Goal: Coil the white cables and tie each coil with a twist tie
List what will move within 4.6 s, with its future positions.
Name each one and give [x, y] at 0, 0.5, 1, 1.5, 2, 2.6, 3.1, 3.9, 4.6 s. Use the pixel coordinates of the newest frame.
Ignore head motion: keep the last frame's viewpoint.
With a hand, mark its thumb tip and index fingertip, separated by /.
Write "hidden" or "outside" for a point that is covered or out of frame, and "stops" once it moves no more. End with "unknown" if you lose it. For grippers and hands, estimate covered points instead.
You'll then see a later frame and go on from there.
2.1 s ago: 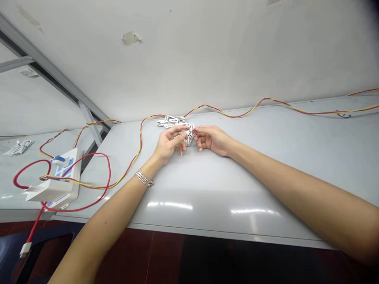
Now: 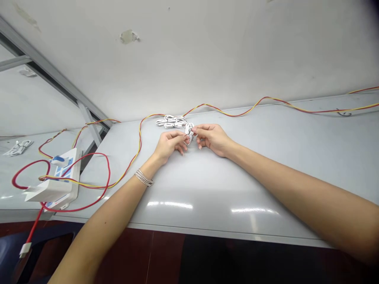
left hand: [189, 137]/[188, 140] [188, 137]/[187, 140] [187, 134]/[187, 138] [186, 133]/[188, 138] [187, 132]/[186, 135] [186, 129]/[187, 133] [187, 130]/[185, 135] [191, 133]/[188, 138] [192, 134]/[189, 138]

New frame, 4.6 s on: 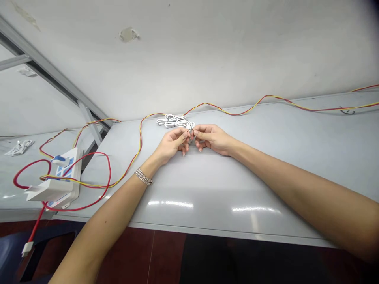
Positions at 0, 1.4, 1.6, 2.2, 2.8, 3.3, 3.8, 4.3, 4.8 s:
left hand: [193, 133]/[189, 137] [186, 134]/[184, 140] [186, 134]/[183, 140] [186, 135]/[183, 140] [188, 136]/[187, 143] [189, 132]/[190, 136] [193, 136]/[190, 135] [191, 135]/[188, 130] [191, 134]/[189, 130]

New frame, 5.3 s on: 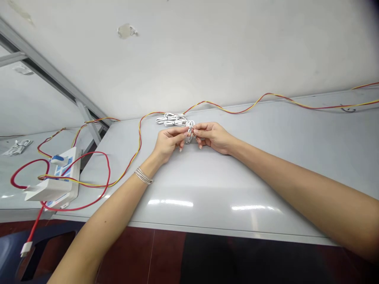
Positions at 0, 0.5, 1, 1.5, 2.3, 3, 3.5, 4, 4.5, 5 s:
left hand: [192, 134]/[190, 130] [192, 134]/[190, 130] [188, 131]/[188, 132] [188, 136]/[186, 139] [188, 133]/[186, 136] [189, 134]/[187, 137] stops

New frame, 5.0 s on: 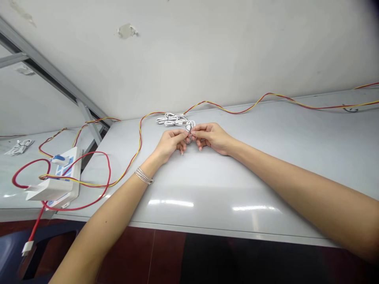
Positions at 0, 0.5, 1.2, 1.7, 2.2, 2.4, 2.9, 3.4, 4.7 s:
coiled white cable: [190, 131] [190, 130] [190, 130] [190, 131] [190, 131] [189, 133] [187, 134] [184, 134] [173, 122]
left hand: [191, 134]/[189, 139] [192, 135]/[190, 139] [194, 136]/[190, 139] [194, 136]/[189, 139] [194, 136]/[188, 137] [192, 132]/[184, 135] [191, 141]/[190, 139] [184, 140]/[183, 138] [178, 126]/[179, 128]
right hand: [189, 135]/[191, 135] [189, 136]/[191, 136] [186, 137]/[191, 136] [187, 136]/[191, 135] [186, 136]/[191, 135] [186, 132]/[192, 134] [188, 130]/[194, 132] [188, 133]/[193, 129] [189, 135]/[195, 128]

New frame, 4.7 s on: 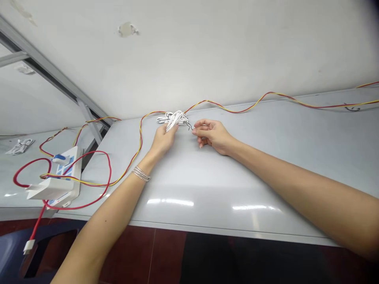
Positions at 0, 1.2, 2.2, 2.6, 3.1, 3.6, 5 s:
coiled white cable: [174, 121] [178, 124] [180, 123] [181, 124] [181, 125] [180, 124] [190, 136]
left hand: [178, 125]/[180, 127] [190, 125]/[180, 134] [190, 130]/[185, 133] [192, 133]/[187, 133] [192, 132]/[186, 133] [182, 124]/[186, 128] [188, 138]/[187, 146]
right hand: [190, 134]/[195, 127] [187, 138]/[189, 133] [189, 134]/[192, 130] [189, 135]/[191, 132] [188, 136]/[194, 131] [189, 135]/[192, 130] [191, 132]/[193, 127]

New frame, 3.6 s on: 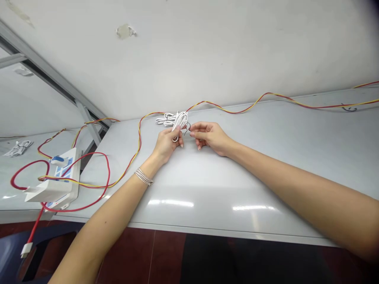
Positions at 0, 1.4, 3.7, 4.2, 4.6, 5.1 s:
coiled white cable: [179, 125] [188, 137] [182, 127] [178, 123] [176, 122] [181, 126]
left hand: [181, 125]/[185, 129] [187, 139]/[185, 147] [187, 129]/[186, 136] [180, 127]/[181, 132] [177, 126]/[178, 134] [181, 130]/[181, 138]

